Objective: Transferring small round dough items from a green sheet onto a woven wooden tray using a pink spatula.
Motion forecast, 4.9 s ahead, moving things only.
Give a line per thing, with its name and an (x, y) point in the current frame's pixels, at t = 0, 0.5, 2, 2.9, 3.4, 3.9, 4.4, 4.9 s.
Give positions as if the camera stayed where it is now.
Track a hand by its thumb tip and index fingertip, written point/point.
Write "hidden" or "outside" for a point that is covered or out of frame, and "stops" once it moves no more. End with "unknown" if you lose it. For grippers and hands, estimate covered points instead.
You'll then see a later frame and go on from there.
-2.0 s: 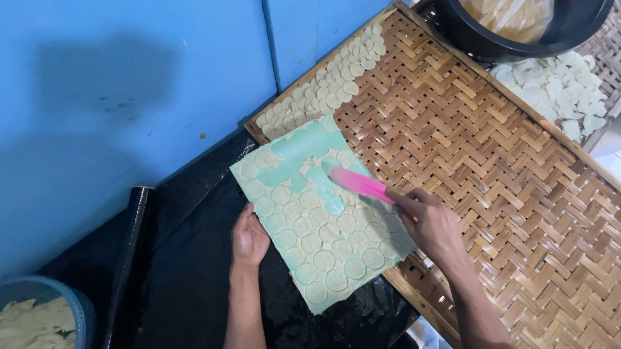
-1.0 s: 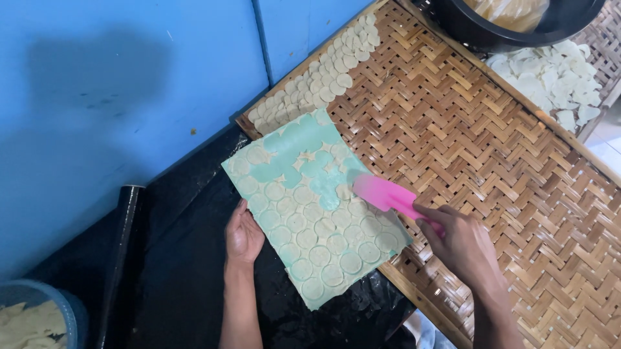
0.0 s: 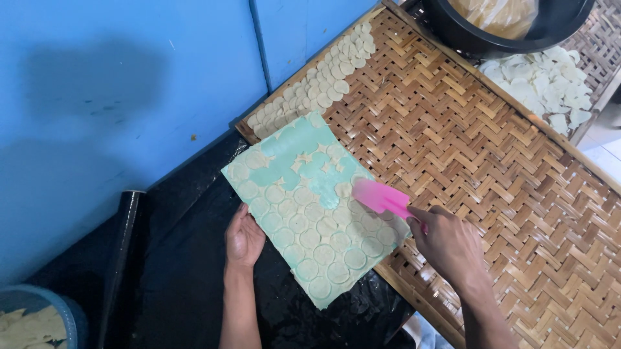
pink spatula: (382, 199) (368, 201) (406, 34) (398, 191) (399, 190) (386, 183) (407, 61) (396, 44)
small round dough piece: (343, 190) (341, 192) (379, 29) (379, 29) (379, 29) (379, 29) (379, 29) hidden
small round dough piece: hidden (361, 181) (361, 181) (361, 181) (361, 181) (359, 172) (388, 44) (381, 32)
right hand: (410, 221)/(410, 210) (400, 224)/(396, 210) (414, 72)/(418, 52) (423, 218)/(420, 204) (424, 214)/(423, 203) (413, 211)/(409, 196) (414, 85)/(417, 77) (408, 70)/(409, 53)

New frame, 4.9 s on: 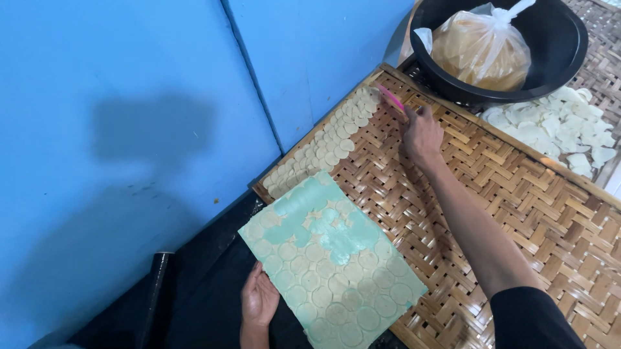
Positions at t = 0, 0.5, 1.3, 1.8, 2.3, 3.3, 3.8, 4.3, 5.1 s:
pink spatula: (391, 99) (380, 193) (373, 215) (367, 216) (372, 219) (378, 233) (368, 225) (405, 136) (401, 113)
small round dough piece: (344, 207) (344, 207) (345, 207) (339, 204) (338, 219) (338, 221) (338, 218) (383, 123) (372, 105)
right hand: (406, 121)/(405, 105) (408, 218)/(405, 205) (397, 234)/(395, 222) (402, 246)/(395, 233) (397, 246)/(393, 231) (410, 264)/(404, 245) (403, 250)/(397, 237) (421, 163)/(423, 151) (419, 144)/(419, 130)

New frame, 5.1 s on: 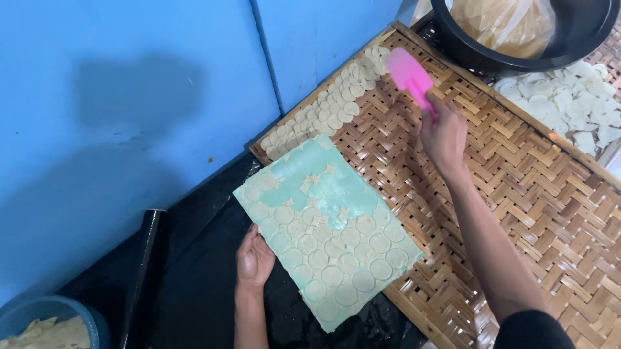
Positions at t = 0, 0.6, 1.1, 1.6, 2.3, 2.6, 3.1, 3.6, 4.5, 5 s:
pink spatula: (411, 77) (306, 183) (316, 180) (298, 183) (294, 178) (293, 180) (302, 179) (297, 185) (411, 60) (407, 53)
small round dough piece: (269, 183) (269, 183) (269, 183) (269, 183) (269, 183) (269, 183) (267, 184) (267, 183) (393, 44) (390, 53)
right hand: (427, 111)/(428, 97) (337, 208)/(332, 193) (343, 210)/(339, 193) (332, 212)/(327, 196) (331, 201)/(322, 186) (330, 200)/(320, 186) (336, 199)/(327, 185) (334, 206)/(325, 195) (423, 81)/(427, 77) (423, 76)/(422, 61)

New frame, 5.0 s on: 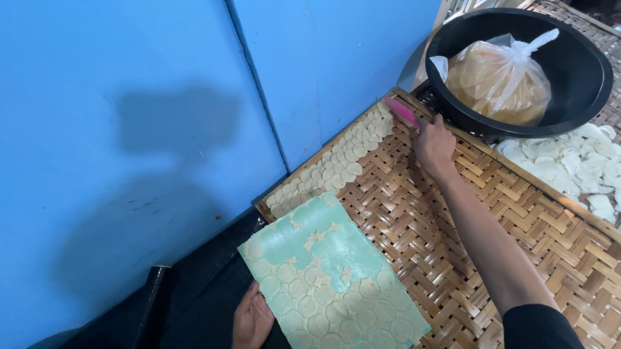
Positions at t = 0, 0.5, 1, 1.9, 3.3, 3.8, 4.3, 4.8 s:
pink spatula: (403, 112) (387, 188) (369, 273) (313, 277) (272, 254) (274, 259) (278, 262) (325, 234)
green sheet with dough cutouts: (333, 281) (330, 282) (324, 290) (329, 297) stops
small round dough piece: (254, 250) (254, 250) (254, 250) (254, 250) (254, 250) (253, 254) (255, 255) (301, 222)
right hand: (419, 133)/(418, 120) (414, 221)/(410, 205) (395, 316)/(397, 300) (348, 315)/(342, 292) (307, 281)/(298, 263) (311, 284)/(301, 266) (313, 286)/(307, 272) (359, 276)/(350, 259)

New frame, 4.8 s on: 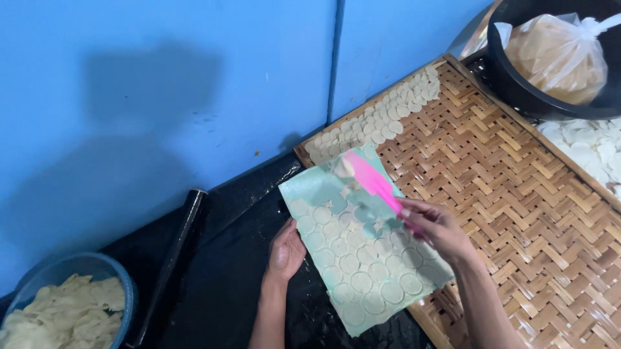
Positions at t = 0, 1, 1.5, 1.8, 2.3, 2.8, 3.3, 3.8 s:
pink spatula: (372, 180) (474, 80) (376, 186) (353, 181) (438, 118) (453, 74) (468, 65) (395, 181)
small round dough piece: (346, 168) (452, 64) (346, 187) (329, 177) (417, 103) (439, 58) (442, 65) (442, 65)
left hand: (294, 222)/(306, 209) (291, 222)/(302, 213) (287, 221)/(298, 210) (286, 221)/(299, 211) (287, 220)/(300, 209) (285, 219)/(299, 210) (285, 224)/(297, 214) (298, 206)/(309, 202)
right hand: (403, 221)/(392, 207) (495, 108)/(492, 102) (424, 204)/(409, 195) (389, 205)/(379, 195) (454, 144)/(452, 137) (461, 91)/(461, 89) (476, 99)/(477, 78) (419, 213)/(417, 196)

